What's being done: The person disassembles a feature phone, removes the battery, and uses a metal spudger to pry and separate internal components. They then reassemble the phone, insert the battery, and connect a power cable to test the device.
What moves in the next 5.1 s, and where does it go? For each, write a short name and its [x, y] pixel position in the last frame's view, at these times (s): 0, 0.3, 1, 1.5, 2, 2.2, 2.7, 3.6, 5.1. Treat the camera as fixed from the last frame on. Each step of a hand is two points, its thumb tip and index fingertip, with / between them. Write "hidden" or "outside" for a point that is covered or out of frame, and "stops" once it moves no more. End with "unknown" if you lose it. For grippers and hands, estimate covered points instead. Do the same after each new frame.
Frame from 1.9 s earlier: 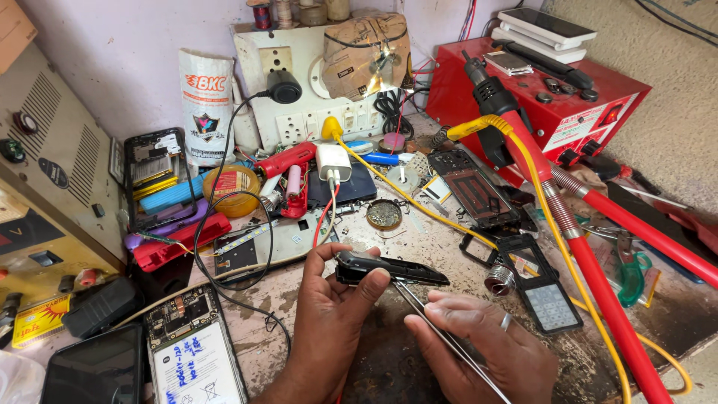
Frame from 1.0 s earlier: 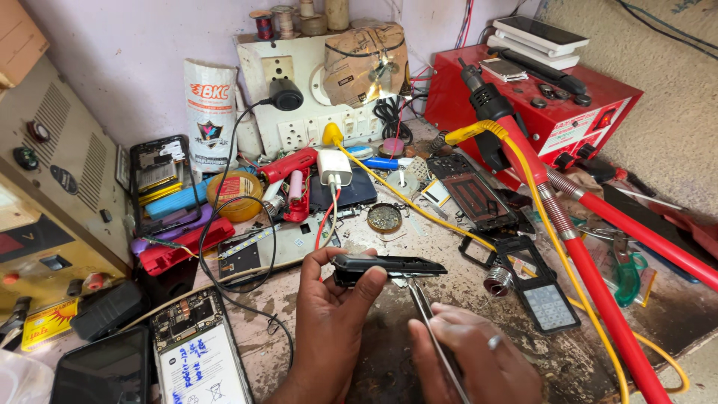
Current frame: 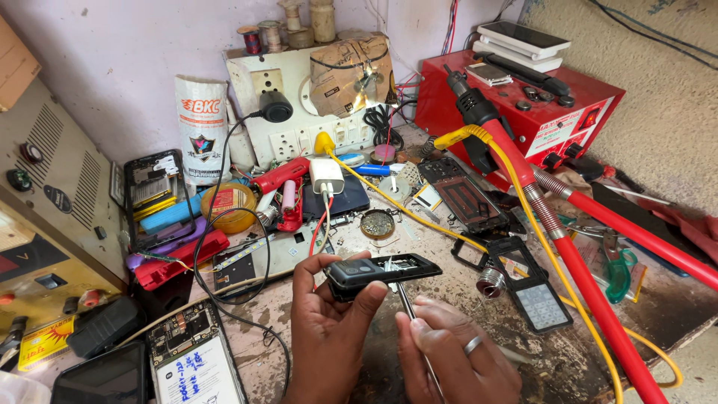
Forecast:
black feature phone with exposed screen and circuit board: [383, 272] [387, 274] [416, 299] [422, 317] [414, 324] [411, 327] [396, 327] [389, 307] [389, 275]
metal tweezers: [420, 339] [459, 341] [520, 303] [471, 288] [465, 285] [465, 292] [451, 297] [464, 315] [486, 305]
left hand: [377, 288]/[342, 260] [385, 294]/[348, 258] [397, 311]/[376, 269] [392, 313]/[387, 274] [388, 303]/[394, 259] [388, 301]/[393, 259] [382, 292]/[392, 265] [380, 277]/[372, 261] [380, 300]/[368, 252]
right hand: [401, 315]/[417, 329] [449, 331]/[468, 329] [457, 291]/[452, 282] [441, 309]/[452, 304] [430, 311]/[443, 302] [427, 317]/[443, 310] [407, 322]/[418, 309] [412, 329]/[441, 316] [434, 323]/[459, 302]

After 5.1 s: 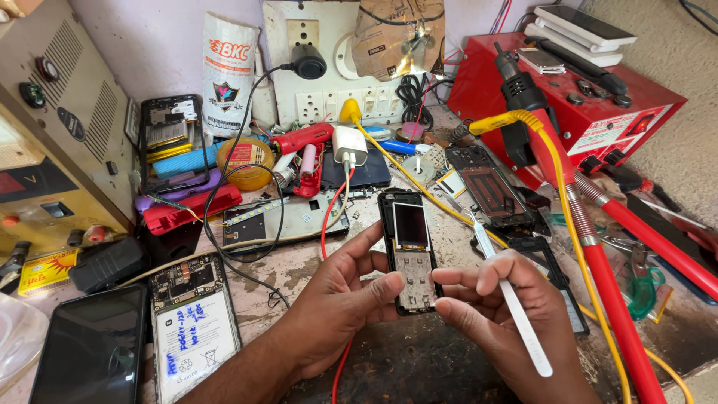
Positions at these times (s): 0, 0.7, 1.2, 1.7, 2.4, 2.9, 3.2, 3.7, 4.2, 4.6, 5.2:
black feature phone with exposed screen and circuit board: [409, 251] [410, 251] [413, 253] [412, 252] [410, 251] [413, 253] [414, 253] [413, 260] [410, 261] [413, 264] [420, 267]
metal tweezers: [510, 296] [516, 295] [521, 295] [521, 300] [515, 295] [513, 294] [498, 288] [486, 291] [475, 290] [475, 290] [481, 291]
left hand: [400, 275]/[388, 225] [399, 272]/[390, 225] [403, 278]/[394, 225] [404, 281]/[396, 226] [401, 285]/[392, 223] [403, 292]/[394, 220] [408, 295]/[392, 222] [409, 302]/[398, 231] [406, 285]/[405, 257] [408, 292]/[407, 261] [412, 290]/[419, 265]
right hand: [450, 307]/[481, 289] [451, 311]/[481, 288] [456, 307]/[490, 288] [457, 306]/[488, 287] [457, 304]/[484, 284] [450, 308]/[484, 281] [443, 312]/[478, 283] [434, 300]/[457, 282] [425, 298]/[447, 283] [431, 286]/[452, 283] [432, 290]/[464, 282]

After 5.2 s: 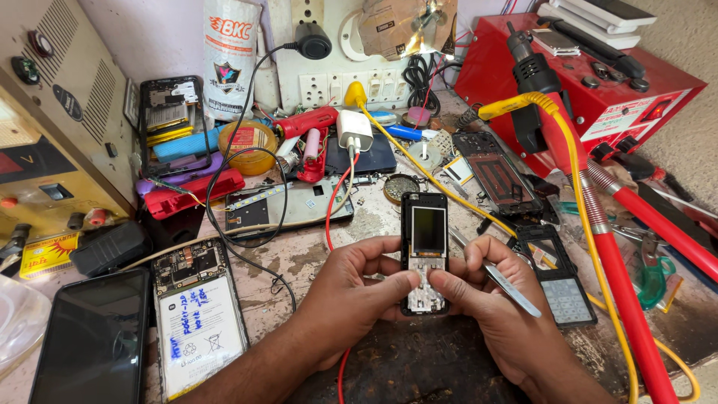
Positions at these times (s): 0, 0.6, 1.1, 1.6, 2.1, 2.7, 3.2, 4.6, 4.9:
black feature phone with exposed screen and circuit board: [425, 254] [380, 206] [392, 217] [407, 252] [402, 264] [385, 277] [389, 276] [378, 242] [380, 240]
metal tweezers: [496, 275] [456, 304] [419, 330] stops
left hand: [417, 276]/[424, 252] [363, 233]/[375, 215] [375, 239]/[371, 218] [386, 254]/[390, 235] [376, 235]/[373, 219] [375, 237]/[379, 223] [377, 239]/[379, 223] [351, 228]/[355, 200] [352, 229]/[359, 202]
right hand: [437, 277]/[470, 269] [449, 305]/[432, 276] [472, 299]/[435, 273] [402, 243]/[393, 222] [397, 240]/[389, 233] [388, 248]/[381, 245] [392, 239]/[383, 229] [374, 276]/[383, 218] [386, 269]/[391, 227]

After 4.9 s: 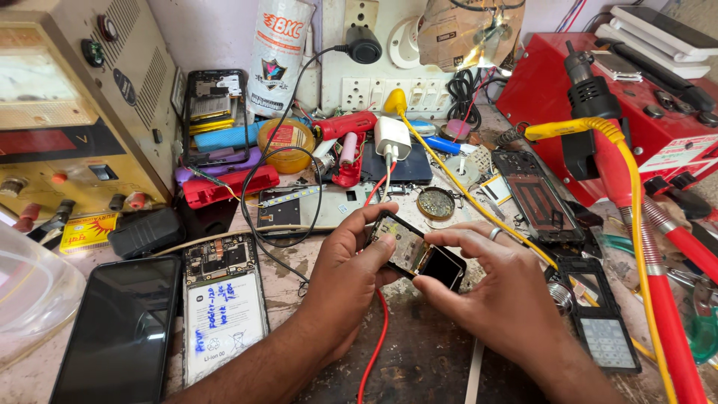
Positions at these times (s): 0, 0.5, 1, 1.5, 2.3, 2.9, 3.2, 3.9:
left hand: [390, 238]/[399, 209] [400, 240]/[405, 209] [400, 238]/[404, 201] [405, 242]/[406, 201] [394, 231]/[404, 210] [405, 241]/[407, 215] [406, 239]/[413, 219] [391, 228]/[405, 216]
right hand: [422, 284]/[432, 240] [427, 282]/[433, 237] [431, 278]/[442, 231] [422, 280]/[432, 231] [423, 279]/[427, 234] [428, 268]/[429, 229] [431, 263]/[432, 230] [428, 271]/[419, 225]

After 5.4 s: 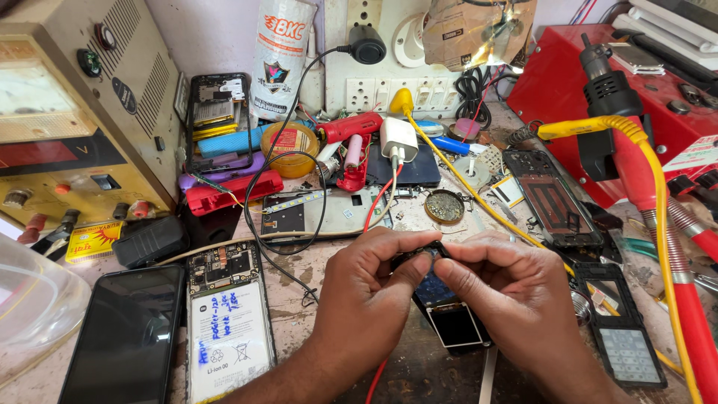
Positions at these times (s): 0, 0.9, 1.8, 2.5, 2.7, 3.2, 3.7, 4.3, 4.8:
black feature phone with exposed screen and circuit board: [441, 297] [446, 295] [444, 290] [442, 288] [437, 283] [449, 291] [442, 296] [437, 283] [435, 282]
left hand: [428, 260]/[436, 243] [431, 259]/[442, 235] [435, 259]/[440, 236] [433, 257]/[439, 238] [428, 248]/[430, 221] [441, 262]/[450, 235] [430, 243]/[445, 234] [429, 254]/[439, 234] [431, 254]/[441, 245]
right hand: [443, 270]/[442, 259] [449, 261]/[444, 253] [450, 262]/[444, 244] [450, 254]/[447, 244] [445, 255]/[437, 232] [459, 243]/[448, 230] [459, 248]/[447, 235] [448, 259]/[441, 233] [455, 250]/[442, 234]

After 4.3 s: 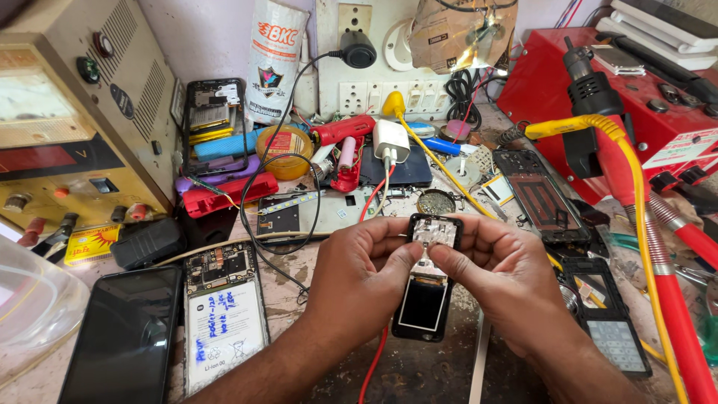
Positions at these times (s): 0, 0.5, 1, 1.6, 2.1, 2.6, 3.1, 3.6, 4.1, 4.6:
black feature phone with exposed screen and circuit board: [427, 277] [426, 276] [418, 285] [438, 246] [440, 243] [418, 252] [422, 268] [411, 272] [421, 284] [424, 279]
left hand: [419, 248]/[429, 229] [421, 249]/[432, 240] [420, 257]/[423, 264] [397, 227]/[417, 225] [396, 213]/[415, 208] [413, 269]/[389, 188] [400, 249]/[430, 222] [401, 238]/[421, 239] [417, 251]/[422, 250] [418, 255]/[424, 251]
right hand: [438, 254]/[432, 229] [444, 245]/[433, 230] [442, 257]/[431, 228] [464, 234]/[460, 218] [470, 226]/[459, 228] [449, 242]/[446, 221] [423, 281]/[437, 224] [458, 244]/[454, 218] [435, 247]/[429, 232] [431, 261]/[431, 227]

